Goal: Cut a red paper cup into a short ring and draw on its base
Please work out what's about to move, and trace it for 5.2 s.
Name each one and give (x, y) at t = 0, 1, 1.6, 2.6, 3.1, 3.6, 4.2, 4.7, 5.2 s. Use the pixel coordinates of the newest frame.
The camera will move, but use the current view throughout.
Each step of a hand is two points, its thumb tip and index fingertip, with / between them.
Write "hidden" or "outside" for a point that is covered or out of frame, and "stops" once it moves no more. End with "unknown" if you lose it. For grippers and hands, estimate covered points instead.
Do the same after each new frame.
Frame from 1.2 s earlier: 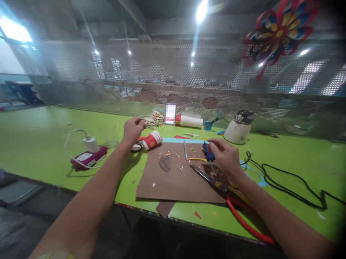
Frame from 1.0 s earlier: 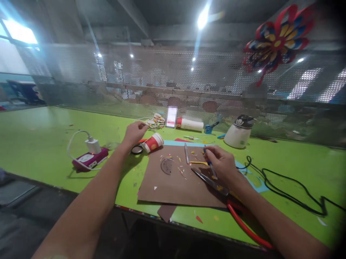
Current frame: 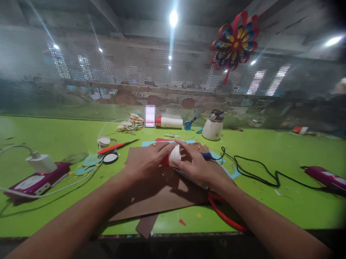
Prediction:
red and white paper cup: (169, 158) (140, 134) (148, 138) (137, 127) (147, 140) (127, 131) (139, 141) (139, 143) (137, 140)
large scissors with red and yellow handles: (213, 198) (213, 198) (213, 198) (212, 195) (220, 175) (174, 157) (178, 168) stops
left hand: (168, 168)/(180, 146) (147, 136)/(138, 126) (152, 144)/(148, 131) (132, 123)/(133, 122) (143, 135)/(146, 131) (122, 124)/(125, 120) (138, 131)/(135, 125) (138, 130)/(137, 132) (129, 130)/(136, 127)

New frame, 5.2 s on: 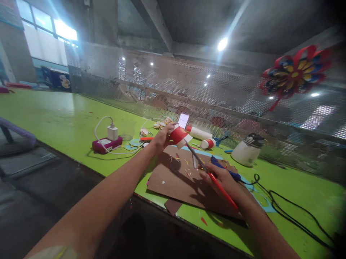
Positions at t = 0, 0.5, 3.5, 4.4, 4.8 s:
red and white paper cup: (180, 136) (181, 137) (187, 139) (184, 139) (185, 136)
left hand: (177, 127)/(180, 126) (178, 126)/(179, 129) (182, 129)/(189, 130) (182, 133)/(184, 130) (182, 132)/(180, 127)
right hand: (200, 173)/(196, 168) (201, 172)/(197, 170) (202, 171)/(199, 175) unknown

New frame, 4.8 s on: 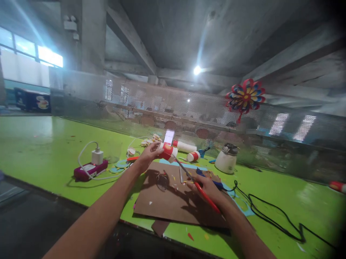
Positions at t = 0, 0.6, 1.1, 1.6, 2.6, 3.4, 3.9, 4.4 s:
red and white paper cup: (169, 153) (170, 153) (167, 151) (170, 152) (174, 157) (176, 157) (175, 156) (174, 155)
left hand: (165, 150)/(164, 144) (168, 155)/(165, 148) (166, 153)/(159, 148) (169, 157)/(165, 147) (173, 162)/(171, 153) (175, 162)/(174, 155) (175, 162)/(174, 155) (174, 162)/(172, 151)
right hand: (187, 183)/(186, 182) (190, 184)/(191, 176) (186, 184)/(187, 177) (186, 185)/(187, 175) (189, 187)/(188, 175) (194, 185)/(189, 173) (199, 184)/(189, 172) (194, 184)/(188, 177)

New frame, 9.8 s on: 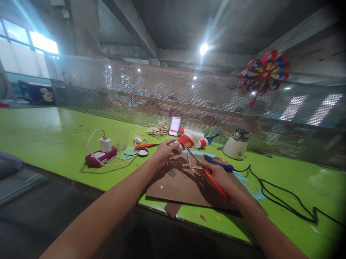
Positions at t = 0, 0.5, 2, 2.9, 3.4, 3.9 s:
left hand: (182, 143)/(180, 142) (183, 143)/(181, 141) (185, 144)/(184, 139) (186, 144)/(185, 138) (185, 143)/(182, 139) (186, 146)/(184, 144)

